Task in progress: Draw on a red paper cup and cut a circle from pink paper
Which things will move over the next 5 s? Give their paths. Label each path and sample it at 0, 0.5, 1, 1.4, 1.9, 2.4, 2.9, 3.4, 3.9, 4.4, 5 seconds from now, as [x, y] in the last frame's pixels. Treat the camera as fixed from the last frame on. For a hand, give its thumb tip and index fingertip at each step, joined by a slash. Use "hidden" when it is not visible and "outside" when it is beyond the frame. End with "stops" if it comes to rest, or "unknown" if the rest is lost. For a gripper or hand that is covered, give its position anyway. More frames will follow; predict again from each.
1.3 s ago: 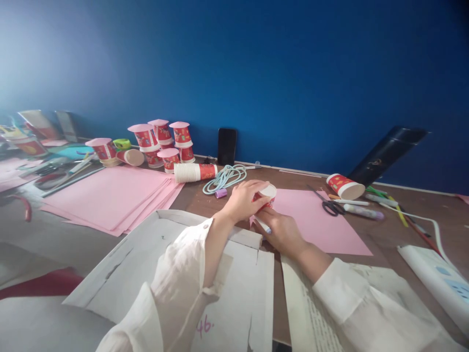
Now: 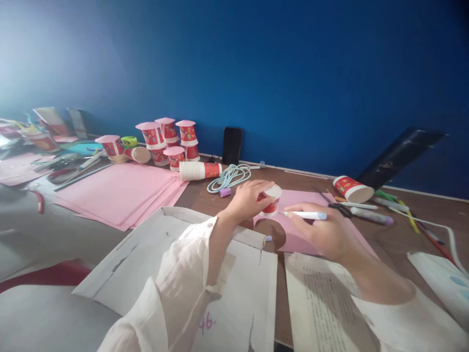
red paper cup: [270, 199] [262, 181] [228, 168] [219, 168] [243, 182] [233, 185] stops
white marker with blue end: [304, 215] [316, 217] [317, 218] [315, 218] [314, 219] [315, 218] [314, 217] [319, 215] [315, 218] [310, 217] [316, 214]
small blue marker cap: [269, 238] [269, 238] [269, 238] [269, 238] [269, 238] [269, 238] [271, 229] [273, 222] [277, 214] [281, 217] [288, 223]
left hand: [273, 198]/[276, 185] [261, 182]/[253, 161] [235, 169]/[217, 153] [225, 166]/[208, 153] [246, 180]/[236, 163] [241, 182]/[237, 170] [276, 248]/[266, 236] [276, 226]/[269, 221] [277, 218]/[280, 217] [283, 220]/[285, 220] [291, 225]/[289, 229]
right hand: [290, 213]/[284, 213] [303, 209]/[299, 201] [305, 210]/[302, 202] [303, 212]/[299, 203] [302, 214]/[298, 203] [303, 212]/[299, 202] [303, 213]/[298, 203] [308, 211]/[300, 201] [304, 213]/[297, 215] [298, 213]/[292, 216] [301, 211]/[295, 216]

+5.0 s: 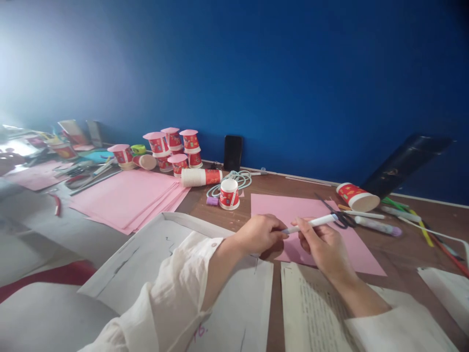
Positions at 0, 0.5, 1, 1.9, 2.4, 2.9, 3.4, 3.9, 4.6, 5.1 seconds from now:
red paper cup: [229, 195] [229, 195] [229, 195] [277, 205] [297, 197] [280, 195] [279, 195] [291, 195] [302, 202] [311, 210]
white marker with blue end: [313, 223] [310, 222] [312, 222] [316, 222] [327, 223] [329, 224] [319, 235] [326, 212] [346, 220] [358, 223]
small blue marker cap: [285, 232] [285, 231] [271, 224] hidden hidden hidden hidden hidden hidden hidden
left hand: [287, 234]/[286, 238] [287, 234]/[286, 238] [276, 225]/[273, 223] [279, 212]/[261, 179] [274, 198]/[275, 204] [271, 206]/[274, 208] [274, 207]/[277, 207] [291, 214]/[292, 214] [279, 218]/[293, 216] [285, 212]/[292, 217]

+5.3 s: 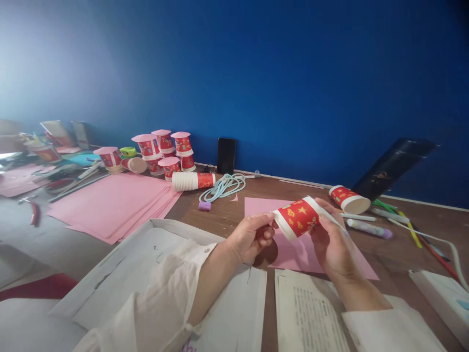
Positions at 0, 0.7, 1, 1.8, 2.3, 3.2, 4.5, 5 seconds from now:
red paper cup: [298, 218] [299, 216] [301, 218] [277, 205] [276, 206] [288, 209] [277, 203] [277, 203]
white marker with blue end: [344, 229] [334, 223] [330, 223] [320, 224] [308, 236] [314, 218] [312, 239] [310, 239]
left hand: [274, 213]/[273, 222] [290, 228]/[291, 233] [289, 229]/[294, 231] [272, 217]/[279, 219] [277, 219]/[283, 217] [280, 220]/[283, 221] [274, 217]/[277, 216] [274, 218]/[278, 217]
right hand: [320, 214]/[316, 200] [317, 212]/[313, 200] [321, 212]/[315, 200] [307, 225]/[310, 204] [296, 233]/[291, 216] [294, 211]/[300, 204] [295, 234]/[294, 221] [294, 234]/[292, 222]

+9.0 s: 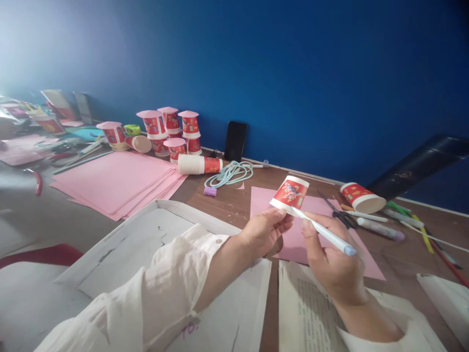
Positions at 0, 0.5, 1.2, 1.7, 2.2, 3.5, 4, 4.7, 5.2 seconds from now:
white marker with blue end: [324, 231] [321, 231] [320, 233] [335, 236] [332, 233] stops

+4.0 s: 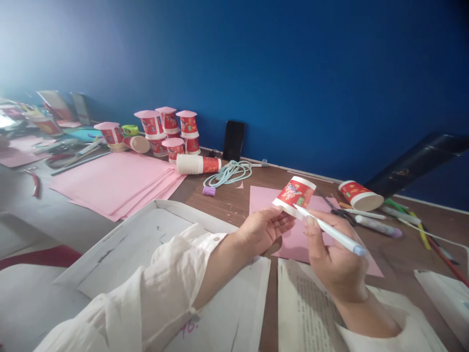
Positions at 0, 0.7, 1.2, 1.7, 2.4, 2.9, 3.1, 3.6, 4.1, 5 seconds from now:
red paper cup: [295, 197] [295, 197] [295, 198] [293, 197] [293, 197] [293, 196] [291, 197] [290, 196] [292, 195] [301, 206]
white marker with blue end: [330, 230] [329, 230] [328, 230] [329, 231] [330, 231] [331, 230] [332, 231] [333, 231] [336, 225] [340, 215]
left hand: [282, 207]/[289, 206] [280, 206]/[287, 205] [278, 206]/[285, 204] [277, 206]/[283, 205] [277, 207]/[283, 205] [276, 206]/[281, 204] [276, 207]/[278, 205] [275, 206]/[279, 204] [275, 205]/[274, 205] [293, 217]/[294, 217]

